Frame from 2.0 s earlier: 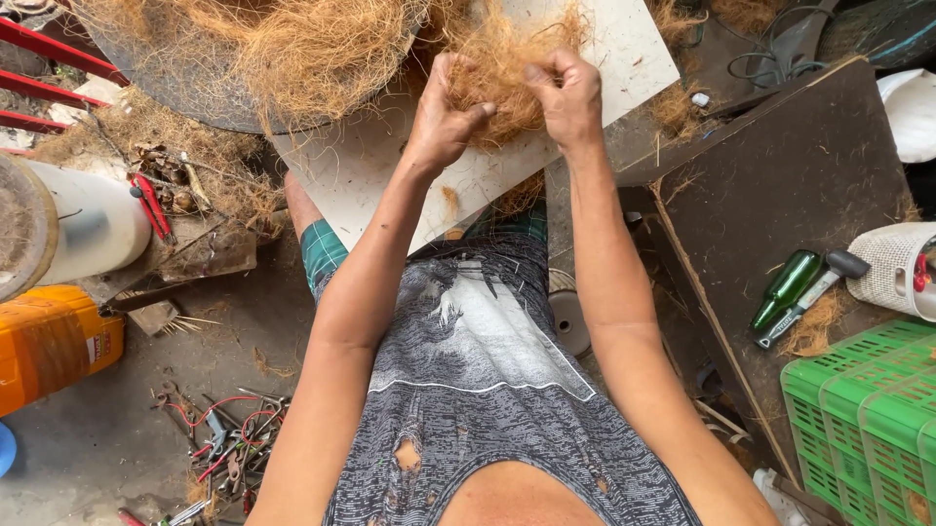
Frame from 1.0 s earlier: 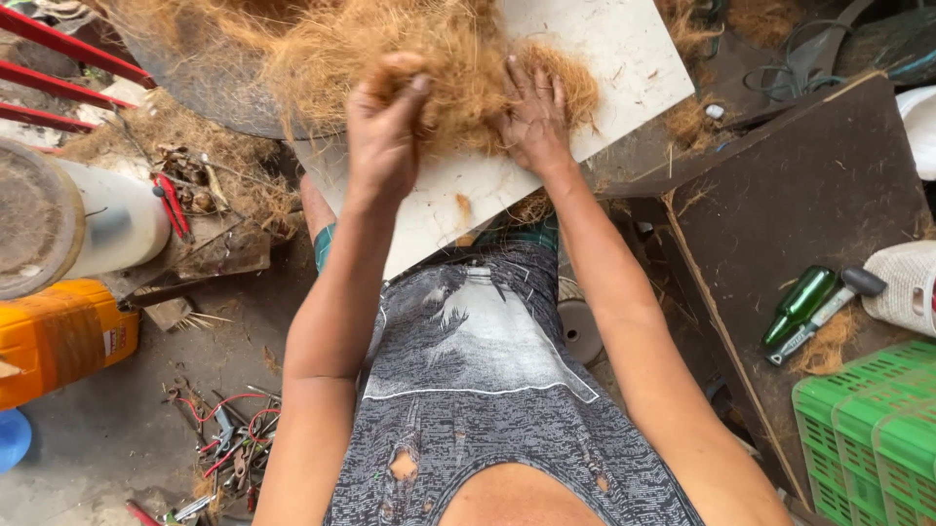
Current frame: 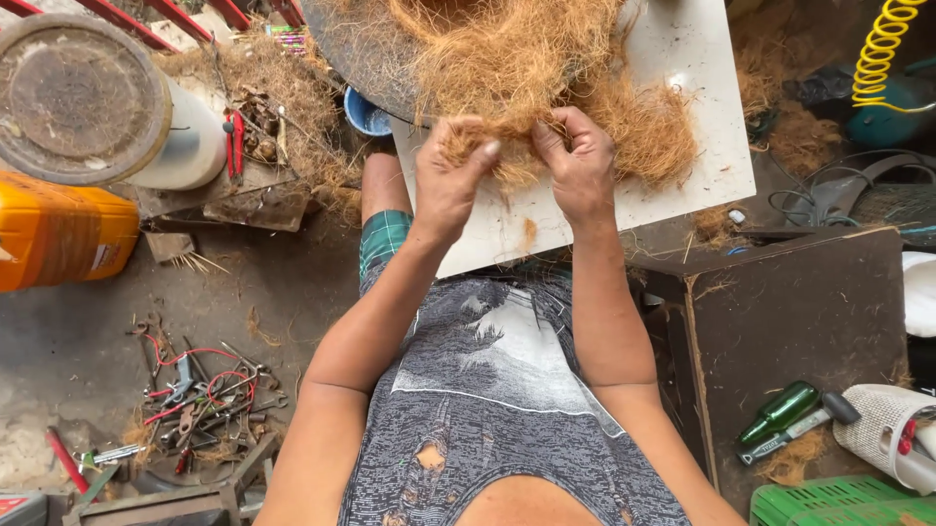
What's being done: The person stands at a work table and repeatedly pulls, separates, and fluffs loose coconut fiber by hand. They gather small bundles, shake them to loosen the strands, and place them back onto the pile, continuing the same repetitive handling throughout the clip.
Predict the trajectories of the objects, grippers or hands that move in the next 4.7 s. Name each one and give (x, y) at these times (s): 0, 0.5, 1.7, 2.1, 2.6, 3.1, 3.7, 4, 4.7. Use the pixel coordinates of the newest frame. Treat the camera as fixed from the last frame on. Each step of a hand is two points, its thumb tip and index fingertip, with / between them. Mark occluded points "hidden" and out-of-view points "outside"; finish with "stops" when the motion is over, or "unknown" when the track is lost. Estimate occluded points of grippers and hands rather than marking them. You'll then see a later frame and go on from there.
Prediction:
fluffy coconut fiber bundle: (497, 95) (494, 101) (493, 105) (488, 107) (472, 112) (468, 107) (462, 112) (458, 100) (452, 86)
left hand: (500, 145)/(488, 123) (474, 124)/(462, 118) (484, 137)/(455, 98) (485, 121)/(476, 87) (443, 99)/(442, 110) (466, 115)/(454, 103) (415, 101)/(411, 104) (402, 89)/(397, 87) (448, 56)/outside
right hand: (532, 124)/(526, 127) (555, 95)/(555, 116) (546, 96)/(548, 109) (510, 113)/(513, 112) (504, 131)/(508, 110) (509, 115)/(516, 111) (501, 121)/(512, 104) (511, 95)/(508, 80) (461, 63)/(465, 46)

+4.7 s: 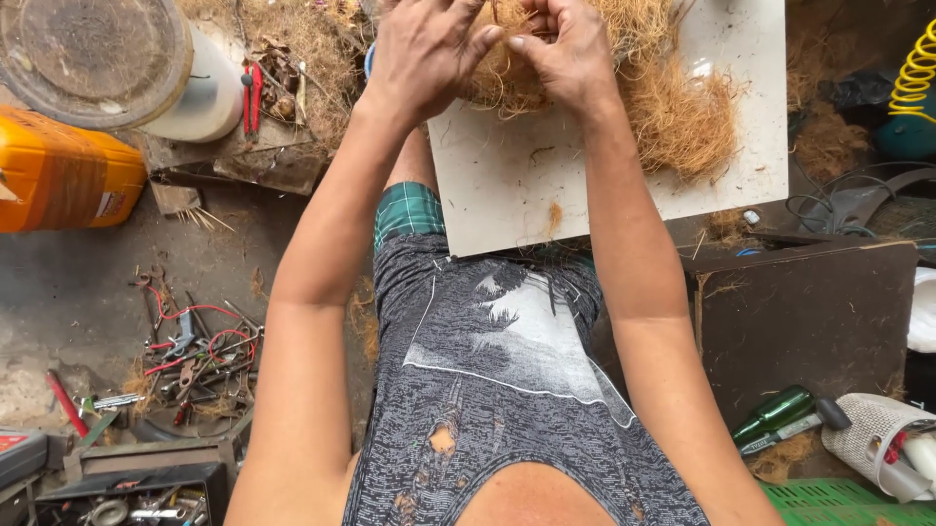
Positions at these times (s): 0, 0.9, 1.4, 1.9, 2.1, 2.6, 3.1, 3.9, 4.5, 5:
fluffy coconut fiber bundle: (500, 61) (520, 39) (520, 39) (520, 39) (520, 39) (520, 39) (520, 39) (520, 39) hidden hidden
left hand: (501, 28)/outside (515, 103)/(534, 81) (524, 92)/(528, 89) (519, 95)/(523, 95) (515, 91)/(521, 85) (524, 80)/(520, 90) (543, 73)/(535, 81) (542, 122)/(544, 53) (443, 50)/(438, 50) (490, 53)/outside
right hand: (510, 37)/(517, 19) (545, 102)/(550, 96) (544, 98)/(538, 87) (551, 100)/(548, 111) (571, 93)/(566, 98) (628, 87)/(621, 88) (678, 79)/(675, 70) (932, 68)/outside (481, 64)/(490, 52) (493, 34)/(481, 5)

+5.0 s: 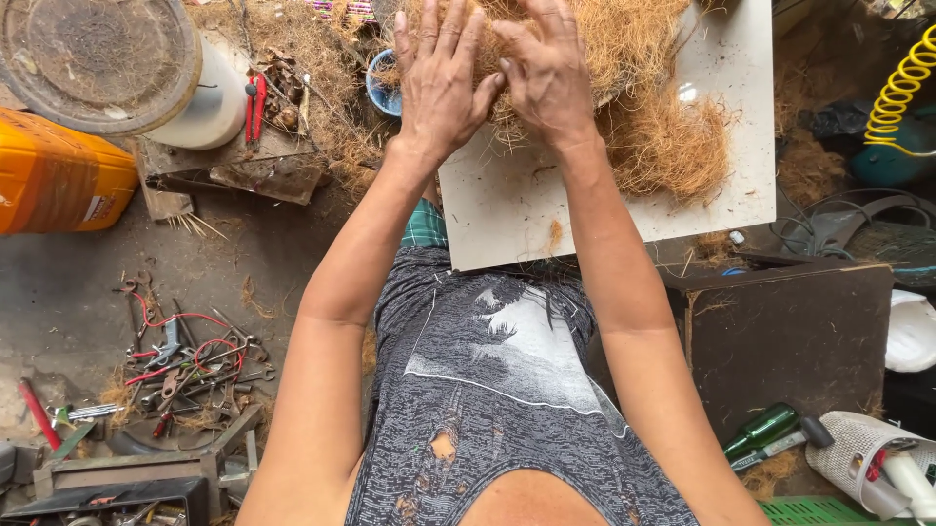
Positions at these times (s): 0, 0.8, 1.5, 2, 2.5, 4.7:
round gray turntable with fiber-covered mold: (526, 32) (526, 32) (531, 38) (532, 52) stops
left hand: (503, 73)/(477, 8) (502, 83)/(468, 10) (455, 106)/(394, 65) (550, 59)/(557, 46) (590, 31)/(588, 36) (520, 59)/(520, 26)
right hand: (506, 55)/(497, 29) (556, 37)/(533, 17) (589, 107)/(591, 93) (593, 89)/(601, 95) (560, 100)/(584, 71) outside/(935, 62)

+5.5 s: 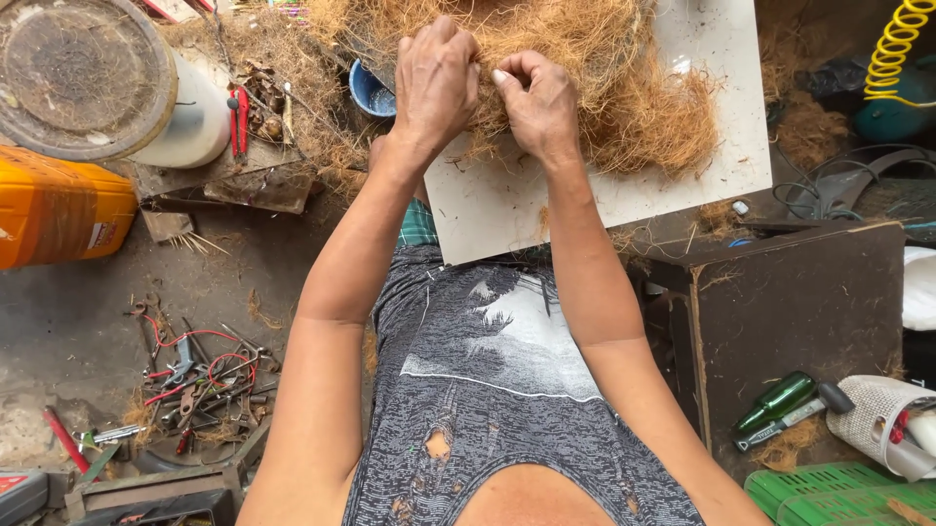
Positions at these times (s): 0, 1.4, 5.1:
left hand: (462, 58)/(467, 64) (457, 58)/(455, 63) (570, 132)/(577, 72)
right hand: (499, 74)/(498, 80) (506, 64)/(503, 72) (539, 10)/(540, 8)

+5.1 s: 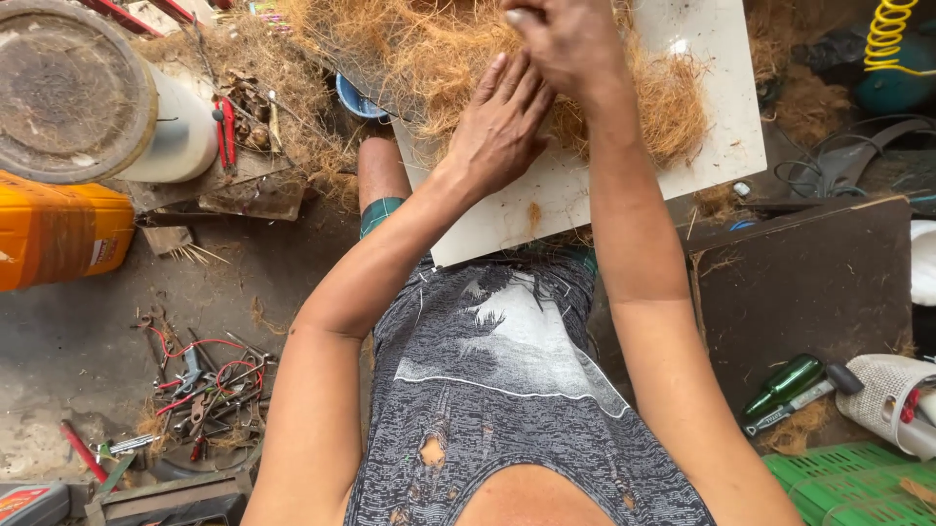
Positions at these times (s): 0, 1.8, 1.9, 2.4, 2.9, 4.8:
small dense coconut fiber pile: (655, 111) (655, 111) (655, 111) (660, 104) (719, 113) (657, 145)
left hand: (554, 133)/(557, 71) (498, 122)/(489, 51) (468, 109)/(454, 44) (597, 162)/(635, 115) (600, 174)/(639, 143) (525, 168)/(504, 175)
right hand: (512, 11)/(512, 9) outside (751, 101)/(767, 83) (661, 138)/(659, 132) (659, 116)/(678, 81) unknown

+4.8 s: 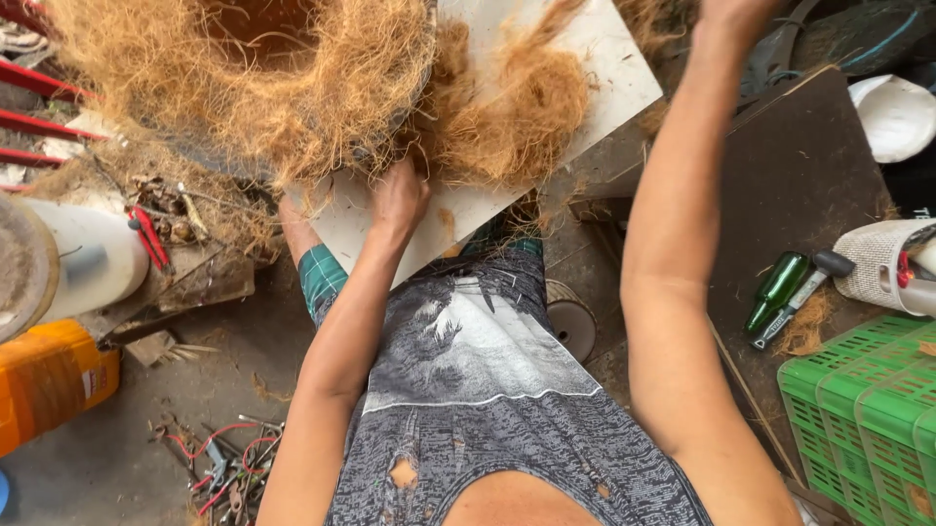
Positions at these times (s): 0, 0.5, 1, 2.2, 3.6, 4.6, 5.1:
wispy coconut fiber bundle: hidden hidden hidden (288, 121) (269, 141) (284, 127) (286, 133)
left hand: (418, 184)/(401, 197) (510, 107)/(451, 30) (502, 118)/(490, 55) (243, 141)/(215, 125) (283, 188)/(280, 191) (308, 191)/(292, 183) (276, 216)/(277, 237)

